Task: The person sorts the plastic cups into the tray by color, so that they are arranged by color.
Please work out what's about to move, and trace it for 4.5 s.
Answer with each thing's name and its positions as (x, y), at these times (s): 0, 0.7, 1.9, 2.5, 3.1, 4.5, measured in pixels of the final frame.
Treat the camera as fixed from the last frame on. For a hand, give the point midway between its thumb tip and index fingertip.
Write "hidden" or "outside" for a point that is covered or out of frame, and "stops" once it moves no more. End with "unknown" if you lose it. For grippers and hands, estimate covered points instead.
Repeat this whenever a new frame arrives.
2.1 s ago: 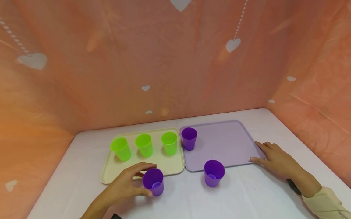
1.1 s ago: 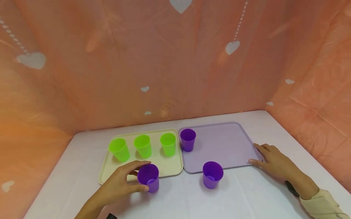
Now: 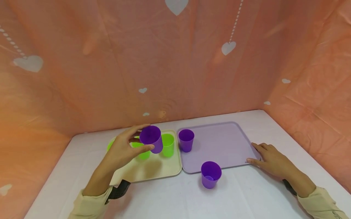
purple plastic cup: (152, 139) (158, 134) (186, 124) (196, 122) (204, 129) (209, 136)
left hand: (150, 137) (158, 130) (185, 120) (195, 118) (204, 125) (208, 132)

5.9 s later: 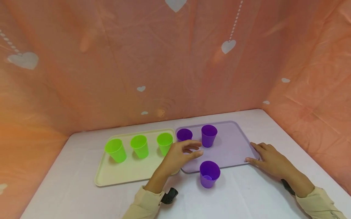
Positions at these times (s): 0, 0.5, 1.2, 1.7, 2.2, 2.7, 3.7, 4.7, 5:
purple plastic cup: (210, 174) (210, 174) (209, 174) (210, 174) (205, 165) (206, 159) (212, 139) (225, 127) (228, 126)
left hand: (201, 149) (206, 164) (207, 172) (208, 172) (204, 164) (205, 157) (211, 136) (225, 125) (227, 123)

